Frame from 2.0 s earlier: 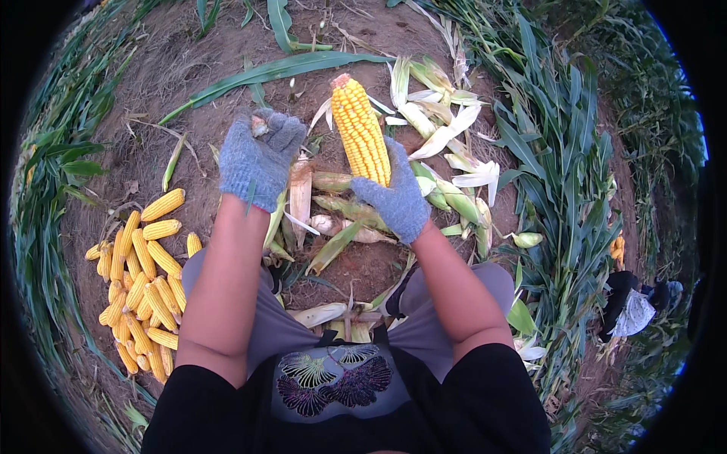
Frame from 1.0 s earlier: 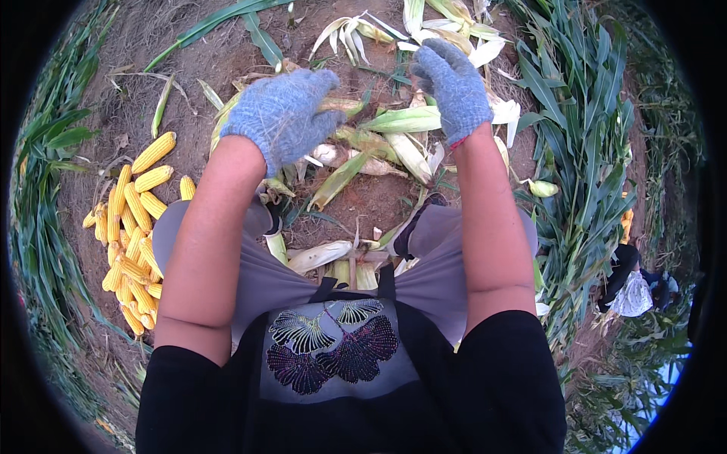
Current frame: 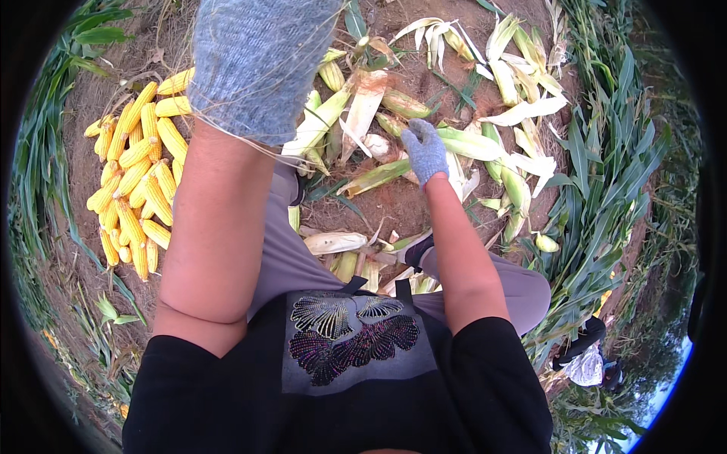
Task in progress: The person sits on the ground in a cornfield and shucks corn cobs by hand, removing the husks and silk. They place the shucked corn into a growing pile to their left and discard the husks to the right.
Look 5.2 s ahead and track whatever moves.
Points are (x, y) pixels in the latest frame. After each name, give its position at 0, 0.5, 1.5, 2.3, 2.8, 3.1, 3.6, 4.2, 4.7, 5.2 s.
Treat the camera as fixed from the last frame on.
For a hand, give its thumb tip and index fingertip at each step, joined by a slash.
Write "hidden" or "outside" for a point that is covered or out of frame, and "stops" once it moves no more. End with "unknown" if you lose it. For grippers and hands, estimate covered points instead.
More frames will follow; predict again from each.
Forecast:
large corn ear with pale husk: (363, 109) (362, 111) (511, 94) (518, 122) (517, 96) (526, 100) (544, 110) (593, 147) (578, 144) (514, 146)
pale pinkish corn husk: hidden hidden hidden hidden hidden hidden (476, 82) (494, 113) (466, 187) (468, 224)
left hand: outside outside outside/(470, 1) (425, 10)/(438, 0) outside/(436, 1) (435, 9)/(466, 25) (453, 35)/(482, 40) (432, 39)/(461, 56) (403, 21)/(400, 5) (481, 61)/(477, 57)
right hand: (403, 134)/(414, 123) (361, 108)/(364, 106) (501, 122)/(458, 102) (446, 164)/(478, 115) (460, 150)/(509, 108) (474, 132)/(515, 99) (539, 93)/(510, 68) (574, 113)/(554, 93) (539, 114)/(549, 101) (459, 139)/(489, 92)

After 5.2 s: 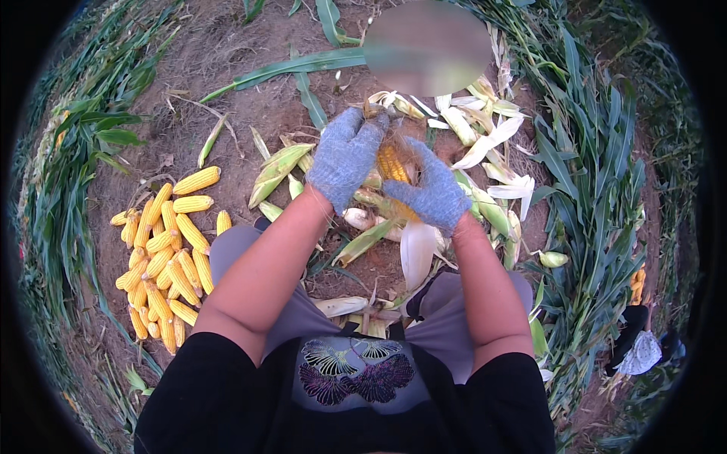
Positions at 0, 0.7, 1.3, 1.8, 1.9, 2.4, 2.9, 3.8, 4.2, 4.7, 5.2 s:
large corn ear with pale husk: (393, 173) (399, 119) (435, 124) (503, 135) (509, 134) (370, 133) (328, 139) (335, 150) (328, 144) (369, 134) (370, 151)
pale pinkish corn husk: (417, 252) (365, 114) (386, 149) (423, 171) (422, 161) (412, 231) (387, 236) (364, 221) (418, 133) (434, 122) (434, 122)
left hand: (378, 122)/(381, 118) (337, 101)/(352, 93) (370, 115)/(388, 114) (358, 144)/(371, 142) (352, 137)/(362, 133) (386, 128)/(370, 103) (310, 96)/(309, 90) (338, 109)/(335, 98) (247, 81)/(290, 90) (311, 88)/(331, 81) (301, 80)/(338, 82)
right hand: (387, 186)/(407, 141) (398, 148)/(427, 112) (455, 120)/(421, 114) (527, 129)/(506, 115) (528, 129)/(512, 117) (376, 167)/(401, 126) (350, 196)/(364, 149) (360, 207)/(363, 191) (434, 141)/(446, 109) (408, 166)/(369, 162) (403, 166)/(369, 169)

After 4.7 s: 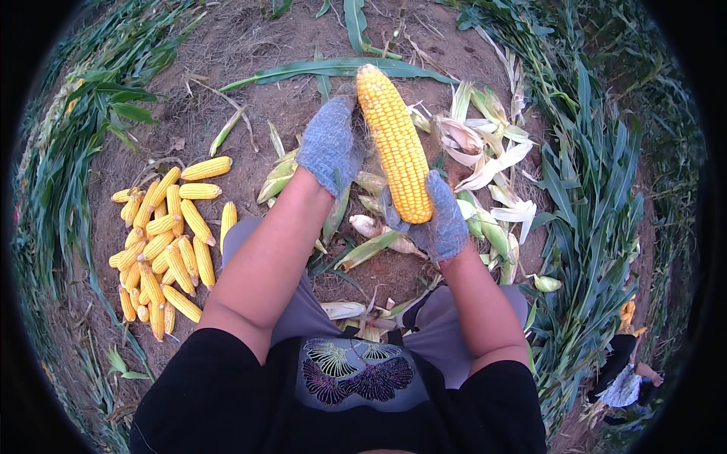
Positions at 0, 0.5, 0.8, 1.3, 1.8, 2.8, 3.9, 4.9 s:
large corn ear with pale husk: (394, 144) (391, 161) (405, 147) (464, 135) (431, 133) (146, 197) hidden hidden
corn ear with green husk: (330, 201) (330, 201) (330, 201) (330, 201) (330, 201) (330, 201) (320, 199) (382, 171)
left hand: (345, 92)/(365, 88) (339, 82)/(372, 90) (377, 103)/(371, 98) (423, 194)/(415, 186) (426, 172)/(414, 155) (375, 215)/(385, 193) (226, 85)/(234, 79) (375, 124)/(373, 119)
right hand: (432, 178)/(394, 170) (426, 178)/(391, 177) (438, 170)/(401, 168) (485, 152)/(456, 143) (443, 166)/(430, 145) (396, 151)/(397, 140) (306, 210)/(314, 219) (382, 205)/(393, 176)

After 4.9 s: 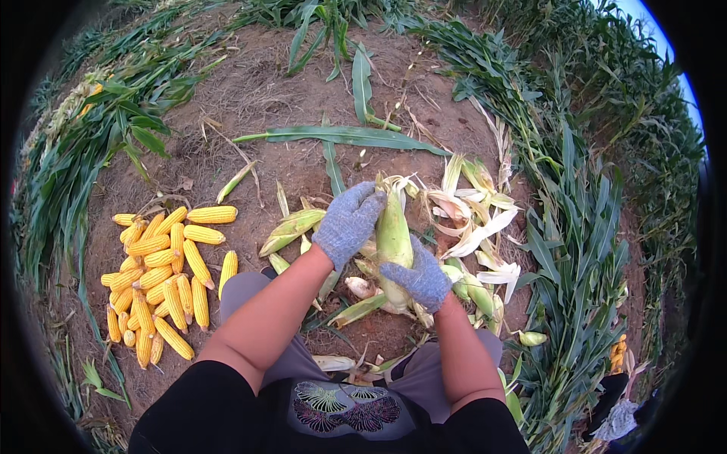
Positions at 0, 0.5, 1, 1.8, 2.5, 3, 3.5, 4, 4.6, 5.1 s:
corn ear with green husk: (393, 241) (416, 224) (400, 223) (426, 220) (430, 234) (425, 230) (438, 219) (482, 224) (477, 246) (470, 231)
left hand: (381, 198)/(378, 194) (371, 199)/(385, 193) (365, 188)/(375, 185) (380, 194)/(395, 196) (380, 194)/(393, 196) (399, 205)/(402, 205) (396, 194)/(402, 192) (431, 215)/(428, 221) (431, 249)/(436, 255) (439, 253)/(430, 256)
right hand: (383, 268)/(391, 243) (389, 255)/(412, 224) (390, 251)/(414, 219) (409, 244)/(433, 211) (421, 249)/(432, 215) (403, 246)/(427, 208) (417, 221)/(435, 197) (466, 203)/(449, 198) (439, 237)/(452, 218) (459, 213)/(449, 207)

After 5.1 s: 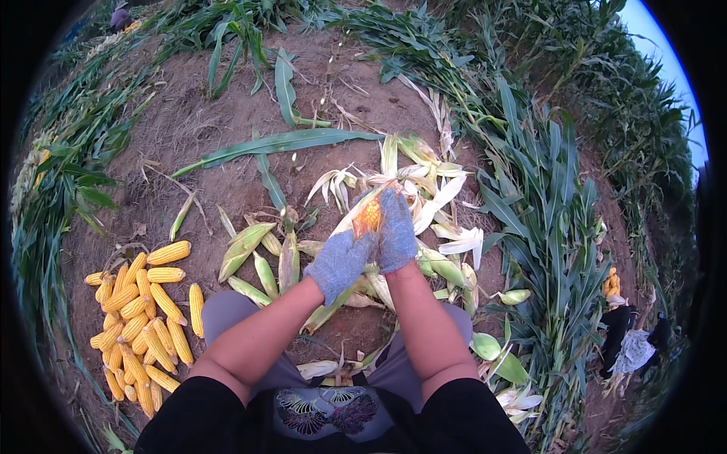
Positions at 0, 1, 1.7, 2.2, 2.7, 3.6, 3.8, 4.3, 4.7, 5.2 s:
corn ear with green husk: (366, 216) (367, 215) (388, 215) (396, 211) (373, 221) (373, 224) (369, 229) (360, 246) (380, 233) (331, 229)
green and white corn husk: hidden (347, 235) (375, 249) (367, 251) (360, 283) (355, 248) (355, 254) (367, 290) (371, 278) (357, 311)
left hand: (373, 240)/(369, 244) (376, 261)/(358, 267) (384, 286)/(368, 287) (367, 289)/(357, 283) (368, 259)/(379, 263) (375, 283)/(372, 277) (374, 294)/(374, 289) (367, 326)/(356, 323) (362, 313)/(351, 304) (324, 217)/(321, 206)
right hand: (387, 194)/(377, 190) (364, 200)/(364, 194) (397, 184)/(386, 189) (404, 182)/(405, 176) (351, 219)/(375, 194) (375, 206)/(372, 202) (368, 211)/(365, 206) (360, 220)/(354, 223) (385, 203)/(382, 200) (319, 253)/(330, 219)

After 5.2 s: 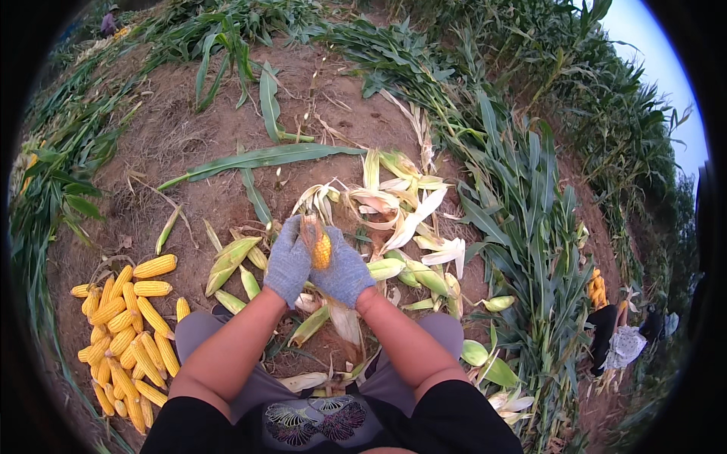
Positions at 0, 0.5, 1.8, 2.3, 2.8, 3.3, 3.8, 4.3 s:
corn ear with green husk: (317, 243) (303, 235) (318, 225) (370, 225) (393, 210) (375, 220) stops
green and white corn husk: (345, 321) hidden (291, 208) (338, 250) (325, 266) (371, 321) (358, 314) (345, 314)
left hand: (310, 231)/(307, 221) (275, 209)/(289, 209) (266, 196)/(287, 193) (290, 207)/(306, 215) (276, 207)/(277, 197) (362, 265)/(349, 231) (350, 262)/(346, 240) (355, 268)/(352, 250)
right hand: (306, 266)/(315, 233) (306, 264)/(324, 226) (314, 245)/(329, 218) (411, 209)/(387, 198) (420, 199)/(412, 185) (408, 204)/(381, 190) (382, 209)/(371, 200) (355, 220)/(357, 213)

